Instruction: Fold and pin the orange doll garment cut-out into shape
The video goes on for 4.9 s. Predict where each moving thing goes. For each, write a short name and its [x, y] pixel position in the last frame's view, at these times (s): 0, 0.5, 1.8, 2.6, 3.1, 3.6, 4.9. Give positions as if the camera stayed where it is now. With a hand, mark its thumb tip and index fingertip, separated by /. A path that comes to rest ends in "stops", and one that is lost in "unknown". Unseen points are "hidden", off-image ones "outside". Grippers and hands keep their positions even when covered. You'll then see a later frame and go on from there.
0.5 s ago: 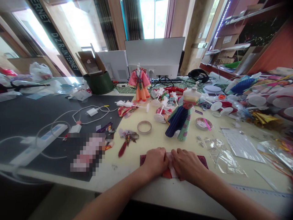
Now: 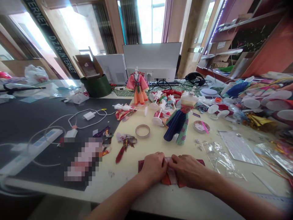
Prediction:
orange and maroon doll garment cut-out: [171, 173] [170, 171] [172, 171] [172, 170] [173, 170] [176, 172] [177, 171]
left hand: [164, 160]/[163, 163] [163, 160]/[162, 163] [163, 160]/[162, 164] [164, 160]/[162, 164] [167, 162]/[166, 164] [171, 161]/[171, 165] [176, 166]/[174, 168]
right hand: [180, 173]/[169, 165] [178, 170]/[174, 167] [183, 163]/[181, 166] [180, 162]/[178, 166] [178, 158]/[177, 162] [178, 160]/[174, 155] [180, 163]/[177, 165]

